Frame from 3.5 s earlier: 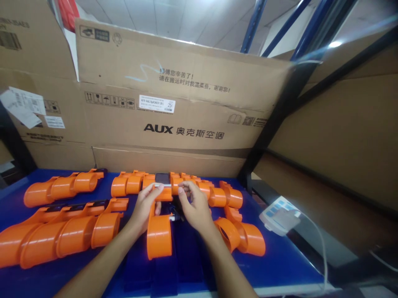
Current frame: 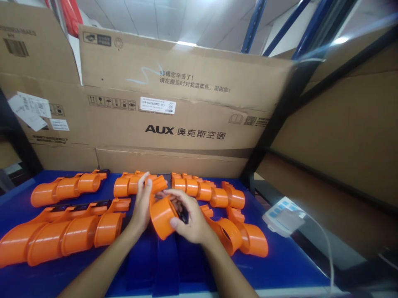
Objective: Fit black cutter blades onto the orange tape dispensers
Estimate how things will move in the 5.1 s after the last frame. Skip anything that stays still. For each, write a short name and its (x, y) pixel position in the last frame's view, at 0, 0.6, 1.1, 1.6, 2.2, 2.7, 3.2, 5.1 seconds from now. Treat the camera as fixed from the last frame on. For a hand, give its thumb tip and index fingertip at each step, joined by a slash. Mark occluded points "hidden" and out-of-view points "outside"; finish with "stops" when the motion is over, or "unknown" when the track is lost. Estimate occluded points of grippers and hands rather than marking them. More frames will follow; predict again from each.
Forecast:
orange tape dispenser: (162, 213) (167, 203) (103, 183) (102, 189) stops
orange tape dispenser: (89, 182) (89, 182) (89, 182) (89, 182) (92, 175) (151, 196) (174, 217) (155, 228)
left hand: (151, 180)/(152, 175) (164, 213)/(166, 187) (102, 190)/(110, 172) (88, 189)/(101, 170) (88, 182)/(101, 164) (143, 204)/(159, 183) (169, 205)/(167, 176) (153, 186)/(155, 187)
right hand: (169, 219)/(165, 191) (171, 212)/(173, 183) (186, 191)/(178, 181) (188, 190)/(177, 184) (188, 190)/(177, 185) (180, 187)/(178, 175) (178, 190)/(179, 175) (187, 211)/(186, 210)

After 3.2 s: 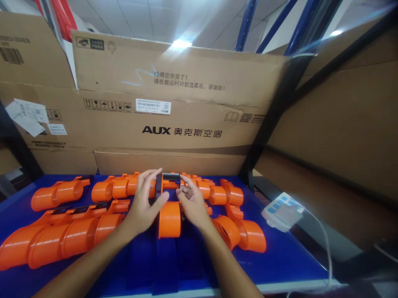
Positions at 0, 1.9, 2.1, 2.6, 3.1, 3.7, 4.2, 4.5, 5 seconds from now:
orange tape dispenser: (170, 215) (151, 226) (153, 227) (152, 228) (165, 234) (164, 236) (158, 229) (160, 232) (154, 235)
left hand: (167, 204)/(164, 175) (152, 186)/(153, 187) (154, 188)/(155, 189) (154, 187)/(153, 190) (168, 197)/(166, 191) (168, 195)/(167, 189) (163, 190)/(163, 188) (164, 190)/(165, 189) (162, 189)/(164, 191)
right hand: (176, 189)/(177, 174) (186, 209)/(185, 209) (186, 216)/(185, 215) (184, 196)/(188, 202) (174, 199)/(171, 184) (173, 198)/(167, 186) (173, 200)/(165, 181) (174, 201)/(166, 183) (171, 200)/(168, 186)

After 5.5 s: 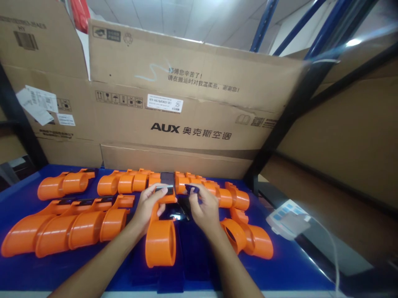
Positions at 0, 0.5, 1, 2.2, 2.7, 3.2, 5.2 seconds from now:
orange tape dispenser: (160, 236) (162, 230) (162, 231) (150, 227) (152, 228) (158, 235) (149, 225)
black cutter blade: (192, 190) (183, 198) (183, 199) (176, 190) (177, 206) hidden hidden
left hand: (168, 187)/(169, 187) (163, 184)/(165, 185) (164, 185)/(166, 185) (148, 173)/(161, 190) (151, 175)/(161, 193) (161, 181)/(168, 190) (153, 181)/(152, 189)
right hand: (193, 188)/(186, 185) (185, 199)/(181, 197) (183, 201)/(180, 196) (180, 194)/(177, 188) (171, 207)/(173, 204) (178, 195)/(174, 193) (181, 209)/(179, 211)

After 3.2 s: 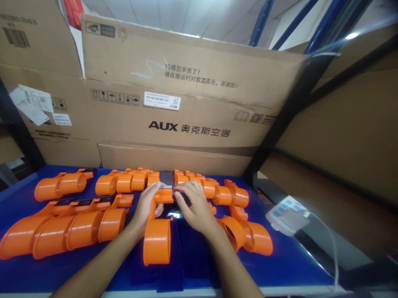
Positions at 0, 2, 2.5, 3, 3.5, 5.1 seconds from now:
orange tape dispenser: (157, 234) (150, 224) (156, 213) (167, 203) (171, 194) (93, 186)
left hand: (160, 180)/(166, 189) (151, 180)/(150, 189) (145, 173)/(151, 180) unknown
right hand: (177, 194)/(172, 192) (179, 208)/(178, 210) (174, 212)/(171, 191) (175, 214)/(174, 186) (176, 206)/(179, 178) (185, 189)/(177, 185)

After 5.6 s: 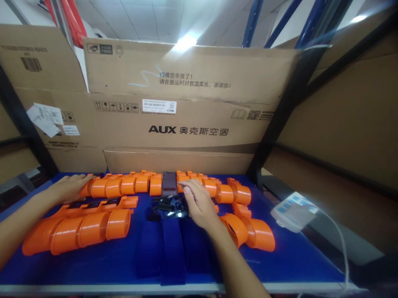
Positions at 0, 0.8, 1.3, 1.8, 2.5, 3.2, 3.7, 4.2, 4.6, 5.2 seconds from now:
orange tape dispenser: (85, 187) (107, 166) (174, 205) (179, 208) (175, 216) (173, 214) (157, 210) (163, 216) (175, 225) (176, 230)
left hand: (84, 193)/(94, 175) (104, 175)/(114, 154) (164, 219)/(183, 202) (175, 178)/(174, 166) (172, 184)/(172, 175) (168, 181)/(167, 178) (158, 176)/(162, 183) (164, 180)/(162, 182) (174, 187)/(171, 182) (178, 190)/(176, 190)
right hand: (186, 187)/(178, 185) (185, 188)/(178, 184) (183, 185)/(185, 169) (185, 182)/(186, 171) (182, 190)/(179, 188) (183, 190)/(182, 185) (192, 202)/(192, 203) (189, 205)/(186, 206) (183, 192)/(180, 177) (182, 195)/(177, 183)

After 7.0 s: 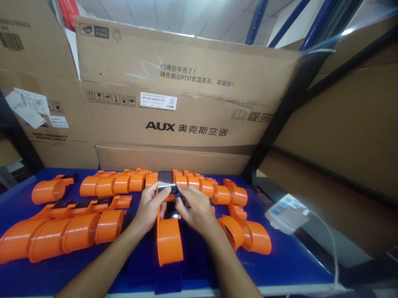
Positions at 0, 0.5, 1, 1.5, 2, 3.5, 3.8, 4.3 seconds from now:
orange tape dispenser: (169, 235) (154, 222) (158, 223) (155, 219) (153, 214) (158, 226) (159, 226) (161, 230)
left hand: (169, 186)/(171, 189) (154, 175)/(158, 184) (157, 177)/(160, 184) (154, 175)/(157, 182) (149, 172)/(153, 180) (159, 177)/(166, 189) (160, 178)/(164, 190) (163, 181)/(167, 186)
right hand: (181, 195)/(175, 190) (184, 199)/(181, 200) (183, 198)/(179, 200) (176, 205)/(172, 204) (175, 194)/(176, 195) (195, 183)/(197, 185) (193, 197)/(194, 199) (189, 184)/(189, 193)

